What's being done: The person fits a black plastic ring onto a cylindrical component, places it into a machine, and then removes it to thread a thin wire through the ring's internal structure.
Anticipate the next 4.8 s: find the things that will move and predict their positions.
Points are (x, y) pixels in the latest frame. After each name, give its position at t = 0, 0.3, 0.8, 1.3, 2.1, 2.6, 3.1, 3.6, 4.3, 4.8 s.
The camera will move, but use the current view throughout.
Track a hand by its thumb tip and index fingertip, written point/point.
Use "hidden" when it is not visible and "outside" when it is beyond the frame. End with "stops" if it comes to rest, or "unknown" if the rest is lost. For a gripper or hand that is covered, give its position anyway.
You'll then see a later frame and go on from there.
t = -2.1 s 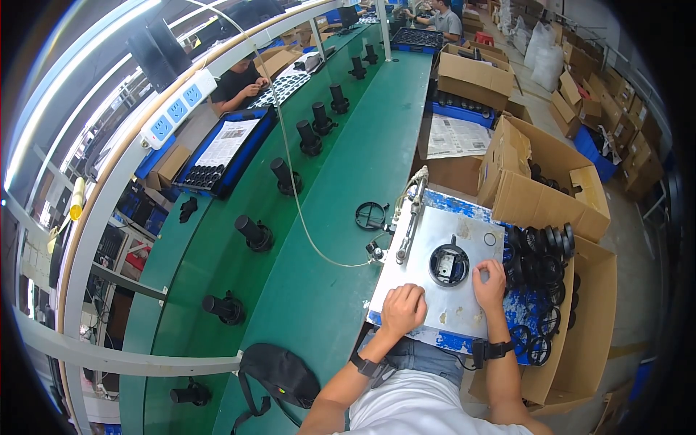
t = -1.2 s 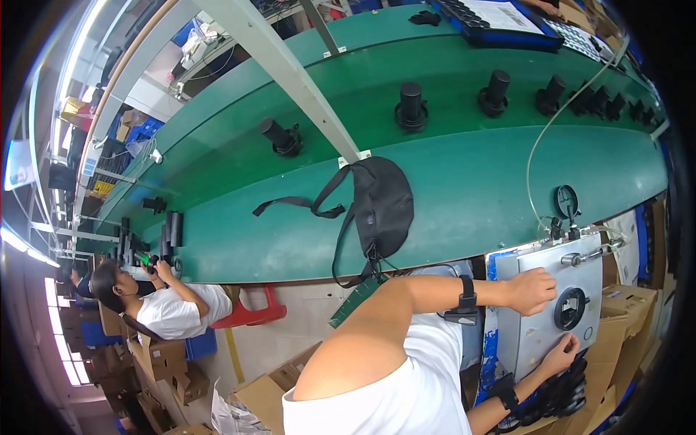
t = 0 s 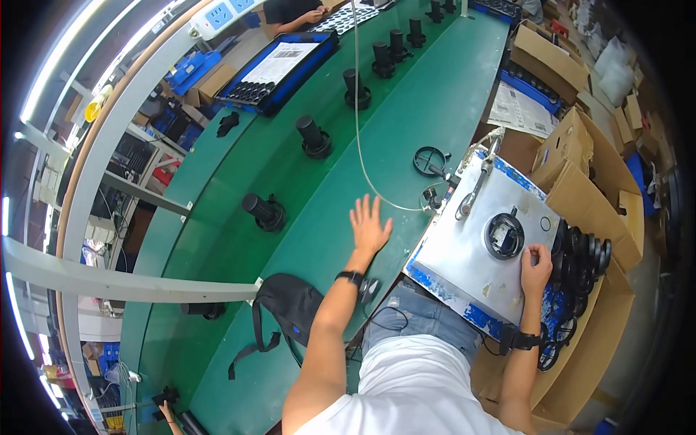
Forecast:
black plastic ring with crossbars: (428, 162) (428, 162) (373, 233) (432, 313) (456, 317) (458, 323) (459, 326) (468, 328) (482, 335) (485, 344)
left hand: (390, 224)/(377, 201) (427, 187)/(424, 164) (381, 254)/(364, 245) (426, 340)/(416, 317) (440, 342)/(438, 318) (445, 337)/(459, 315) (450, 337)/(456, 326) (460, 346)/(465, 335) (456, 356)/(454, 350) (465, 367)/(459, 367)
right hand: (529, 251)/(531, 251) (529, 252)/(532, 253) (536, 253)/(536, 253) (444, 361)/(451, 306) (441, 360)/(461, 322) (438, 359)/(456, 327) (441, 361)/(463, 328) (446, 359)/(465, 324) (464, 367)/(484, 352) (483, 358)/(488, 362)

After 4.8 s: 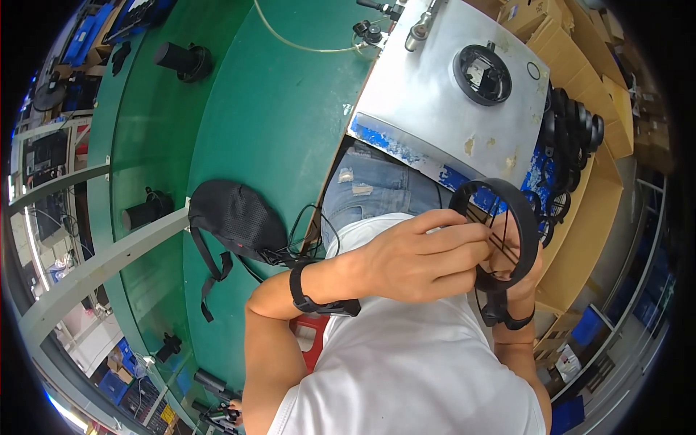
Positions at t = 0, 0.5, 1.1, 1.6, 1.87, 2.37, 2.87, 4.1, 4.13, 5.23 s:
black plastic ring with crossbars: (493, 234) (496, 235) (501, 233) (511, 192) (433, 185) (252, 144) (256, 140) (275, 131) stops
left hand: (462, 266)/(453, 267) (462, 268)/(454, 267) (463, 260)/(450, 250) (460, 229)/(468, 174) (411, 172)/(416, 160) (252, 142)/(262, 144) (261, 146)/(246, 149) (271, 134)/(265, 139) (271, 134)/(265, 140) (258, 154)/(255, 155)
right hand: (483, 246)/(492, 253) (475, 272)/(493, 268) (477, 255)/(490, 243) (517, 232)/(511, 226) (458, 220)/(448, 201) (495, 154)/(491, 144) (497, 121)/(494, 115) (512, 85)/(525, 71) (510, 83)/(522, 69) (502, 151)/(506, 124)

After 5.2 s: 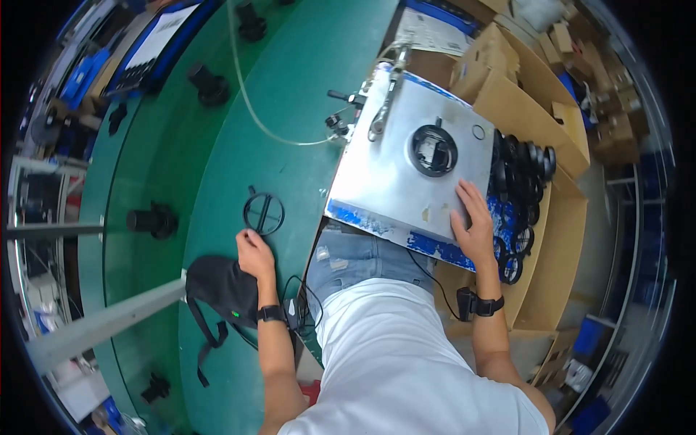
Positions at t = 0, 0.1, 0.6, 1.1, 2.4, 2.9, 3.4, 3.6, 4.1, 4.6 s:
thin black rubber band: (478, 132) (478, 132) (486, 141) (381, 251) (367, 227) (374, 222) (377, 216) (374, 215) (361, 217) (382, 244)
left hand: (250, 231)/(247, 232) (256, 229)/(252, 230) (248, 232)/(252, 229) (384, 249)/(388, 243) (343, 202)/(332, 196) (351, 195)/(334, 190) (357, 191)/(341, 176) (354, 191)/(342, 174) (345, 198)/(343, 178) (376, 250)/(372, 246)
right hand: (460, 212)/(462, 188) (466, 211)/(467, 192) (481, 147)/(485, 145) (391, 253)/(391, 249) (398, 249)/(393, 251) (419, 243)/(396, 241) (402, 247)/(400, 246) (398, 244)/(396, 243) (375, 250)/(375, 243) (390, 250)/(388, 246)

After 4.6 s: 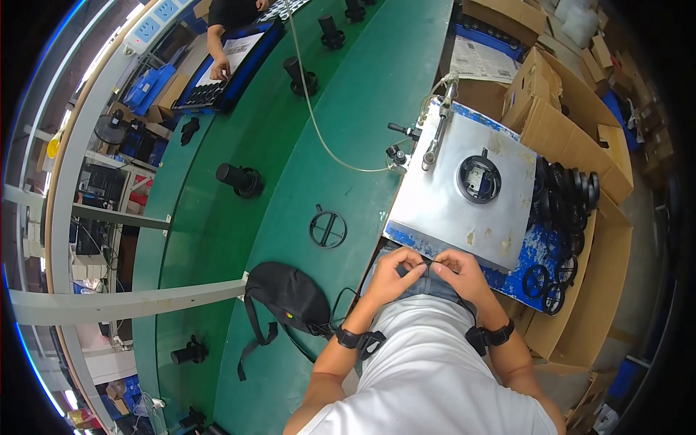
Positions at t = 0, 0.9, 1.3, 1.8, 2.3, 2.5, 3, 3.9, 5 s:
left hand: (422, 269)/(419, 266) (422, 256)/(423, 252) (424, 259)/(423, 254) (427, 265)/(430, 259) (425, 263)/(427, 257) (425, 262)/(427, 257) (426, 259)/(427, 258) (433, 256)/(431, 255) (426, 267)/(425, 256)
right hand: (435, 270)/(433, 267) (436, 266)/(438, 259) (435, 267)/(436, 258) (433, 265)/(431, 259) (431, 269)/(427, 258) (430, 271)/(429, 256) stops

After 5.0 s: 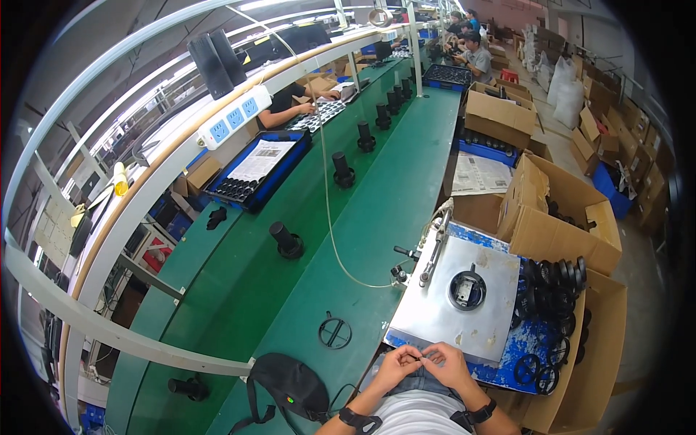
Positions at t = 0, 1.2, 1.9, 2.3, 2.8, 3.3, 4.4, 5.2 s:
thin black rubber band: (420, 359) (423, 363) (432, 366) (419, 361) (424, 358) (430, 357) (429, 355) (423, 357)
left hand: (421, 366)/(420, 357) (422, 366)/(421, 356) (427, 374)/(430, 369) (415, 360)/(418, 355) (418, 368)/(430, 351) (420, 371)/(432, 354) (413, 363)/(420, 350) (416, 362)/(421, 353)

